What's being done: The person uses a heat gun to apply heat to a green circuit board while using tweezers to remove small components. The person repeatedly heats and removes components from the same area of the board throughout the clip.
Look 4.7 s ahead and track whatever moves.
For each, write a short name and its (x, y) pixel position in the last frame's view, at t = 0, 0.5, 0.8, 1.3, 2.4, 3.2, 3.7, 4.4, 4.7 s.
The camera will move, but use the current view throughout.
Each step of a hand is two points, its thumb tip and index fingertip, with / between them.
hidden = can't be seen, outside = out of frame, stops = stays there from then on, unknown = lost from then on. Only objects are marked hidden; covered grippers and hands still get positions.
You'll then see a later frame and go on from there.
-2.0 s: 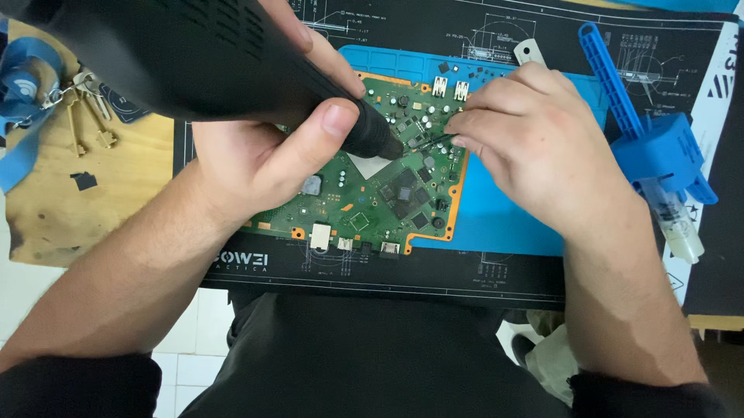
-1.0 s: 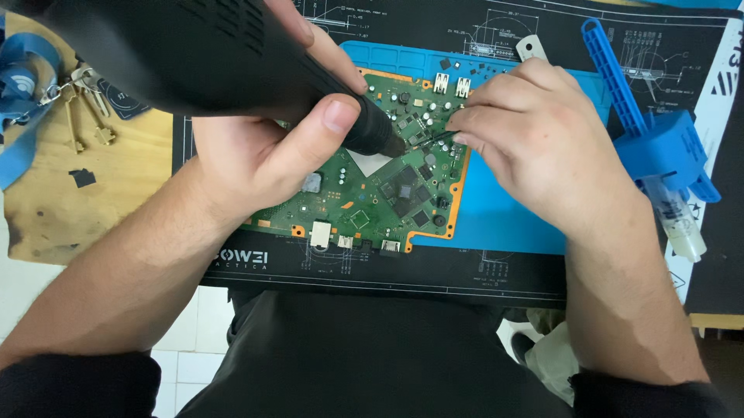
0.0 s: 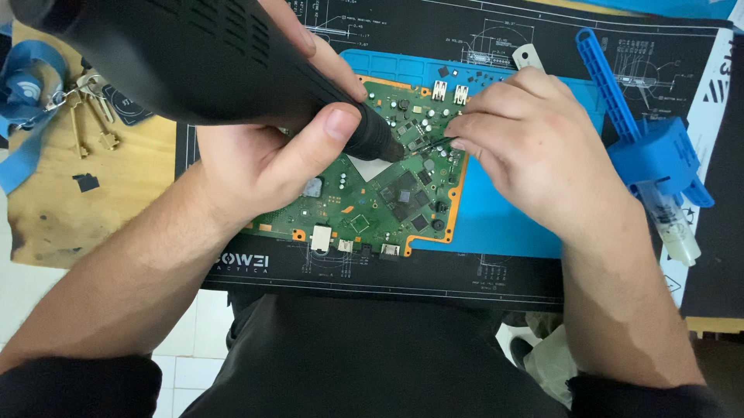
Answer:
black tweezers: (444, 140) (444, 141) (443, 142) (450, 139) (537, 103) (529, 87) (516, 107) (518, 111) (490, 135)
right hand: (450, 141)/(452, 139) (453, 141)/(452, 138) (452, 140)/(452, 139) (456, 143)/(458, 135) (525, 131)/(537, 113) (531, 109)/(543, 66) (521, 122)/(523, 104) (510, 137)/(521, 110) (489, 155)/(491, 137)

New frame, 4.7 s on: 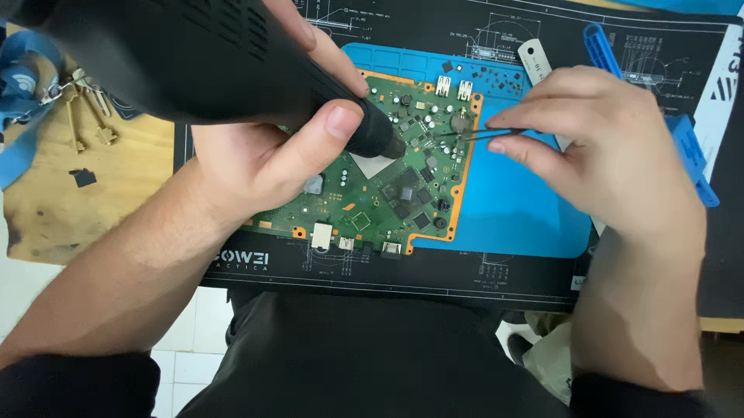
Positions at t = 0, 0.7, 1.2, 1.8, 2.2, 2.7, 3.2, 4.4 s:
black tweezers: (495, 132) (467, 131) (464, 132) (461, 133) (458, 134) stops
left hand: (353, 113)/(326, 48) (353, 116)/(325, 43) (351, 112)/(343, 66) (353, 112)/(332, 46) (353, 113)/(321, 44) (351, 115)/(319, 50) (353, 112)/(326, 50) (357, 113)/(326, 47)
right hand: (494, 153)/(497, 134) (475, 140)/(468, 122) (471, 142)/(465, 124) (468, 144)/(466, 126) (464, 143)/(463, 128) stops

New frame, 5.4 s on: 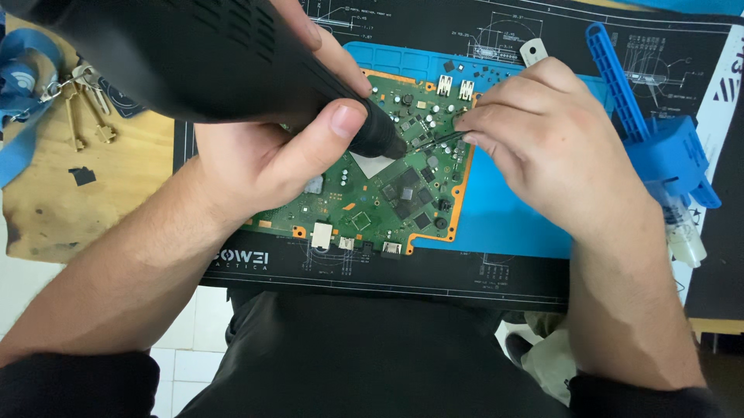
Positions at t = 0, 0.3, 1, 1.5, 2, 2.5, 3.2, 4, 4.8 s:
black tweezers: (456, 135) (455, 135) (456, 135) (456, 135) (455, 135) (455, 134) (455, 135) (455, 135) (473, 124)
right hand: (460, 139)/(462, 132) (462, 139)/(462, 132) (461, 139)/(462, 132) (461, 138)/(463, 131) (462, 138)/(461, 131) (462, 138)/(463, 131) (462, 138)/(462, 130) (461, 140)/(462, 131) (481, 130)/(482, 118)

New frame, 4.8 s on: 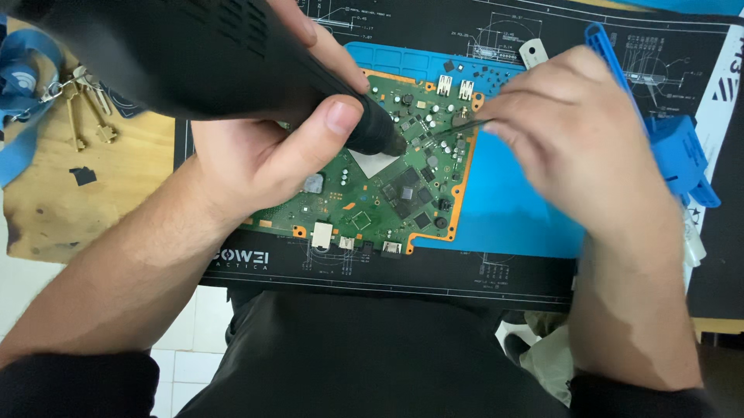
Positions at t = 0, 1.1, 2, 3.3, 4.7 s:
black tweezers: (473, 124) (515, 52) (488, 57) (456, 136) (456, 136)
right hand: (481, 130)/(482, 118) (533, 51)/(541, 46) (498, 58)/(503, 46) (469, 142)/(467, 134) (469, 143)/(466, 131)

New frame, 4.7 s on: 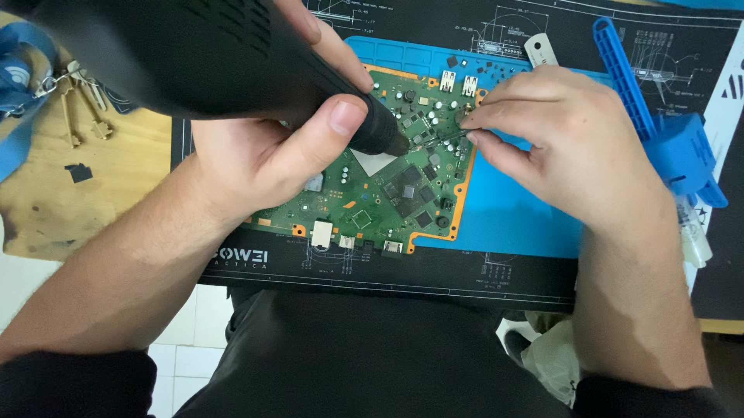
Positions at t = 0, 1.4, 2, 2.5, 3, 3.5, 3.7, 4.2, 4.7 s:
black tweezers: (459, 134) (471, 54) (471, 56) (482, 117) (459, 128) stops
right hand: (473, 141)/(470, 128) (490, 56)/(489, 50) (485, 60)/(487, 48) (497, 121)/(491, 115) (472, 131)/(471, 122) (472, 134)/(470, 125) (471, 135)/(470, 123) (473, 127)/(469, 122) (468, 129)/(469, 122)

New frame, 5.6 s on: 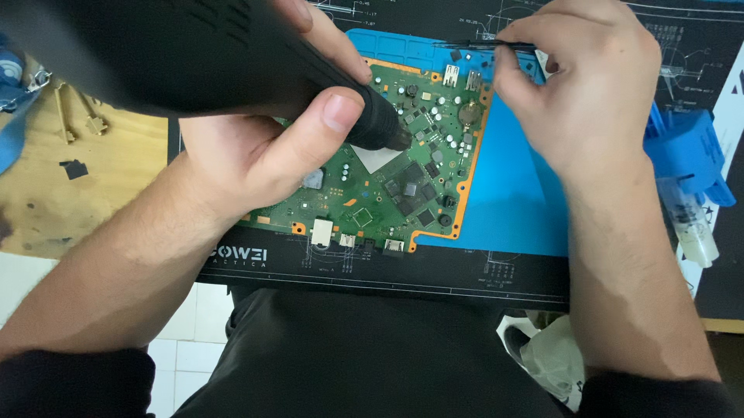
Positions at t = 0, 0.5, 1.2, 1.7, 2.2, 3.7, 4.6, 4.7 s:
black tweezers: (491, 44) (492, 48) (460, 124) (460, 124) (460, 124) (494, 46) (492, 107) (468, 121)
left hand: (347, 104)/(322, 31) (353, 106)/(357, 72) (351, 101)/(342, 53) (355, 102)/(352, 62) (355, 102)/(362, 75) (347, 100)/(359, 69) (336, 90)/(349, 63) (336, 89)/(349, 66)
right hand: (505, 47)/(507, 42) (502, 52)/(507, 42) (471, 132)/(470, 117) (474, 128)/(471, 118) (473, 131)/(472, 118) (506, 46)/(514, 42) (489, 118)/(493, 103) (480, 128)/(482, 112)

